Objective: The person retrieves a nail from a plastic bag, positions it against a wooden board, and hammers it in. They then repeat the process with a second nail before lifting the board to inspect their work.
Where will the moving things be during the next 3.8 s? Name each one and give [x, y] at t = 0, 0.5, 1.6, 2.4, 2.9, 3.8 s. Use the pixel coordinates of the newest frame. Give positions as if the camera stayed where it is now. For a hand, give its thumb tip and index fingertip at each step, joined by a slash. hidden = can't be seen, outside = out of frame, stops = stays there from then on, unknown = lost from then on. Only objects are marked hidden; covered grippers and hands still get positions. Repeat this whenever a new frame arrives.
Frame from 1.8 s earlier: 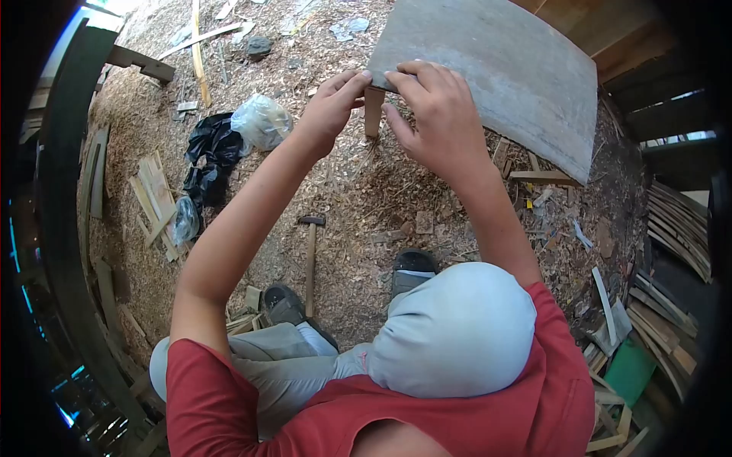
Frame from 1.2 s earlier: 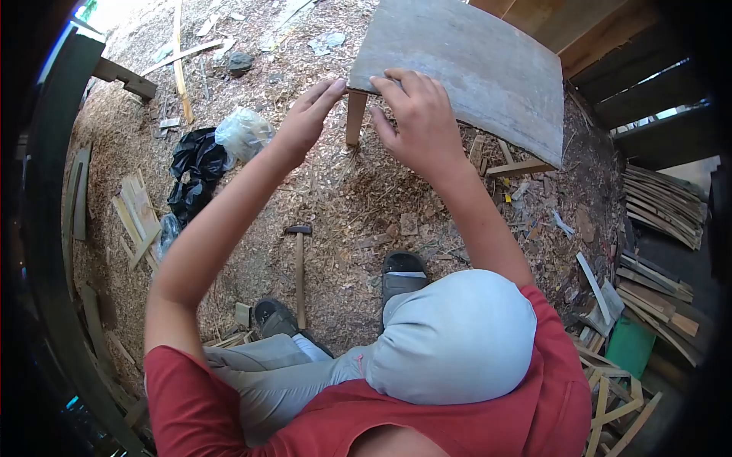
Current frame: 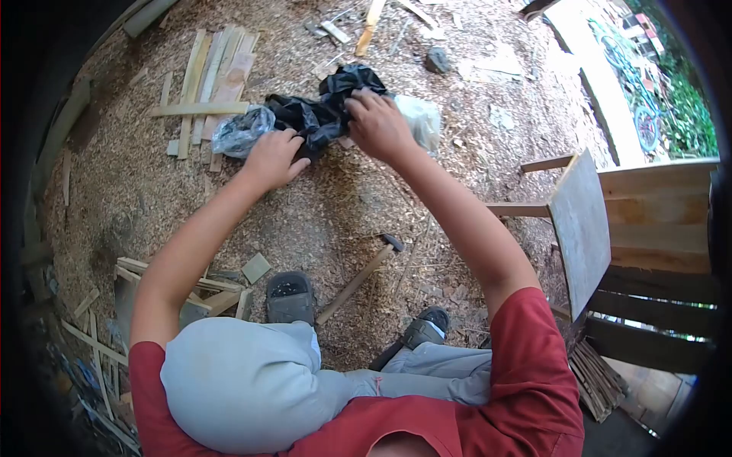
black plastic bag of nails: [349, 91] [355, 98] [354, 142] stops
left hand: [302, 164]/[300, 139] [293, 169]/[289, 152] [333, 131]/[343, 116] [332, 148]/[334, 131] [324, 154]/[347, 145] [323, 155]/[343, 140]
right hand: [352, 123]/[350, 101] [356, 147]/[353, 141] [361, 142]/[361, 134] [380, 157]/[365, 126] [366, 141]/[370, 138] [365, 142]/[369, 142]

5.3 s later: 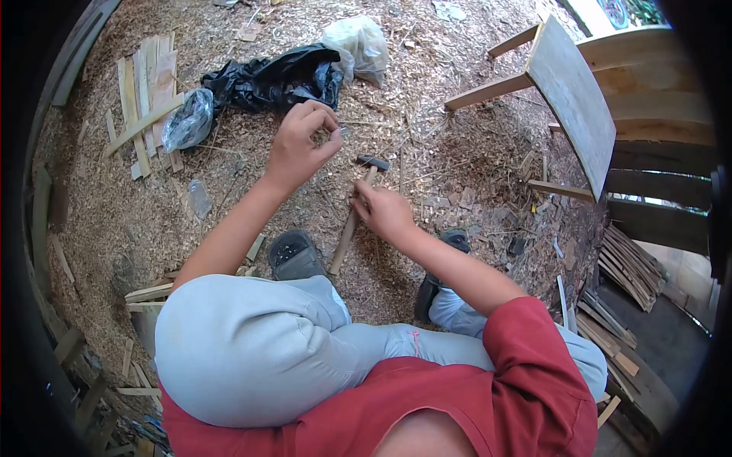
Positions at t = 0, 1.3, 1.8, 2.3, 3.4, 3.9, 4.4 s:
wooden-handled hammer: [357, 210] [596, 128] [597, 132] [598, 133] [564, 85] [563, 84] [564, 90]
small wooden table with grey board top: [571, 103] [571, 103] [571, 103] [571, 103] [557, 102] [554, 110] [554, 110]
small metal nail: [342, 130] [582, 41] [612, 80] [545, 58] [536, 50] [536, 52] [540, 66]
left hand: [333, 132]/[326, 132] [588, 40]/[577, 34] [616, 82]/[608, 75] [546, 58]/[540, 58] [535, 48]/[533, 53] [531, 51]/[532, 51] [536, 62]/[535, 62]
right hand: [356, 202]/[363, 195] [603, 119]/[598, 104] [607, 120]/[602, 109] [604, 119]/[598, 111] [565, 68]/[561, 62] stops

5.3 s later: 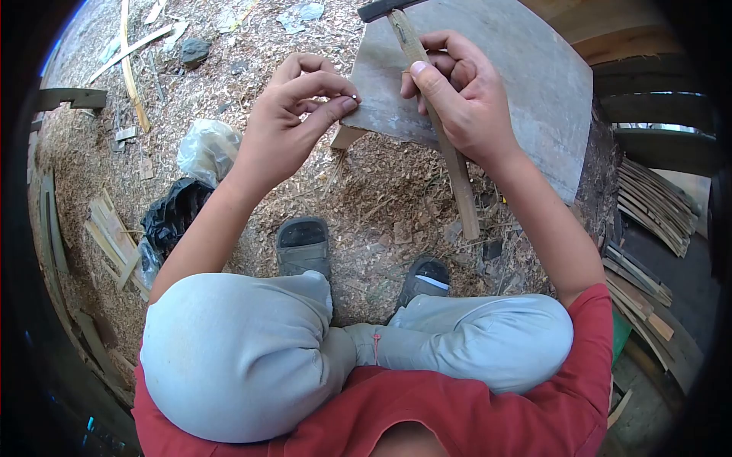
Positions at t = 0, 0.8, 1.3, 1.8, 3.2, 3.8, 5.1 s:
wooden-handled hammer: [435, 103] [443, 105] [440, 130] [427, 126] [422, 128] [419, 128] [431, 135]
left hand: [346, 105]/[350, 98] [346, 106]/[350, 102] [346, 108]/[349, 101] [346, 108]/[349, 101] [346, 109]/[349, 103] [347, 108]/[350, 105] [346, 109]/[361, 110]
right hand: [411, 66]/[406, 52] [418, 62]/[407, 50] [436, 136]/[415, 94] [435, 136]/[406, 95] [434, 139]/[404, 101] [435, 150]/[399, 101] [435, 147]/[409, 103]

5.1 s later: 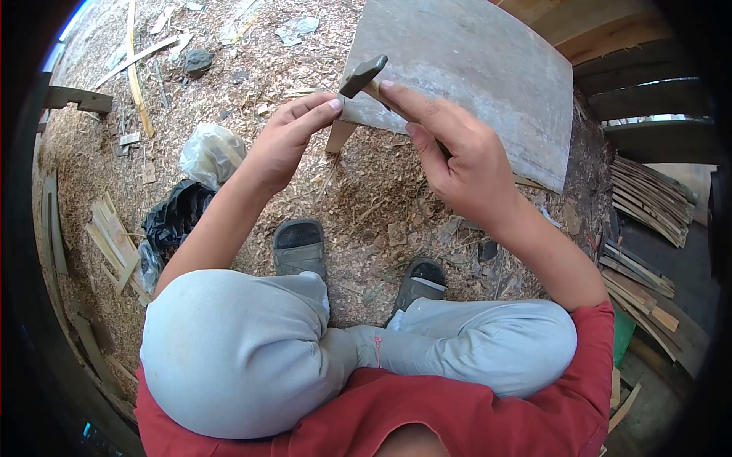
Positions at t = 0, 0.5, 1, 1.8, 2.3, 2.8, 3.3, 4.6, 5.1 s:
wooden-handled hammer: [409, 117] [411, 103] [398, 113] [423, 99] [405, 116] [430, 102] [429, 95] [448, 87] [417, 123]
small wooden table with grey board top: [463, 75] [463, 75] [464, 74] [467, 74] [468, 74] [469, 74] [475, 68] [486, 68] [487, 67]
right hand: [414, 130]/[387, 88] [426, 120]/[392, 75] [419, 133]/[376, 86] [430, 130]/[395, 71] [421, 136]/[383, 85] [435, 125]/[421, 60] [430, 134]/[399, 63] [434, 129]/[419, 50] [425, 143]/[388, 73]

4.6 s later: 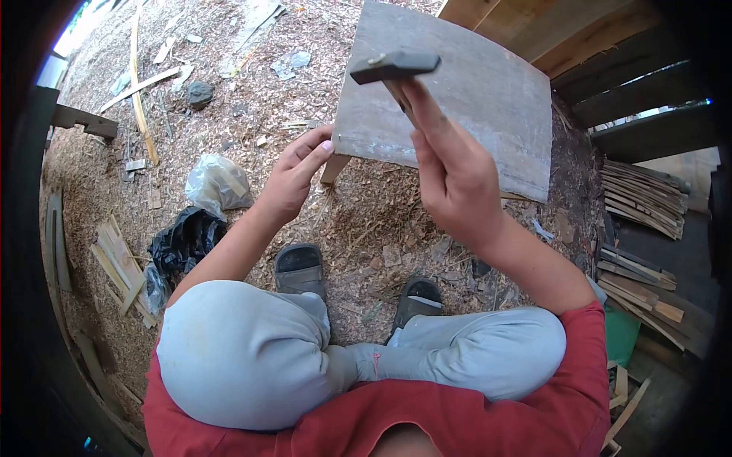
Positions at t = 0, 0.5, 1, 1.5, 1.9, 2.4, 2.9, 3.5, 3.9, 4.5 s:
wooden-handled hammer: [416, 118] [394, 150] [413, 135] [404, 137] [424, 129] [400, 143] [391, 161] [405, 135] stops
right hand: [409, 154]/[387, 90] [404, 168]/[366, 109] [414, 157]/[412, 87] [404, 168]/[366, 106] [409, 162]/[382, 98] [406, 172]/[370, 116] [400, 180]/[365, 129] [411, 149]/[383, 98] [413, 147]/[393, 94] [408, 145]/[389, 94]

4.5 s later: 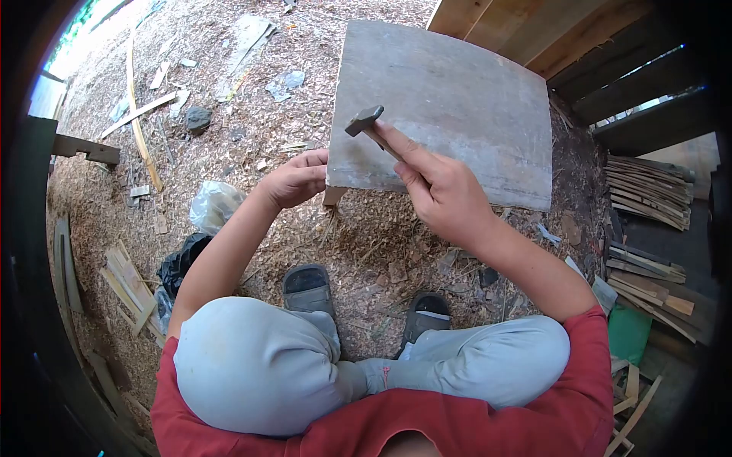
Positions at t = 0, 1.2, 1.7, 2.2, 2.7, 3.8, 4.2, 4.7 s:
wooden-handled hammer: [400, 158] [441, 176] [459, 191] [356, 242] [292, 293] [231, 296] stops
left hand: [326, 170]/[350, 159] [321, 154]/[347, 143] [329, 151]/[338, 145] [205, 267]/[214, 250] [185, 301]/[186, 291] [204, 278]/[183, 253] stops
right hand: [403, 171]/[379, 121] [428, 181]/[420, 135] [439, 194]/[435, 156] [354, 247]/[333, 213] [303, 291]/[287, 273] [205, 251]/[196, 249] [199, 255]/[196, 249] [198, 253]/[193, 250]

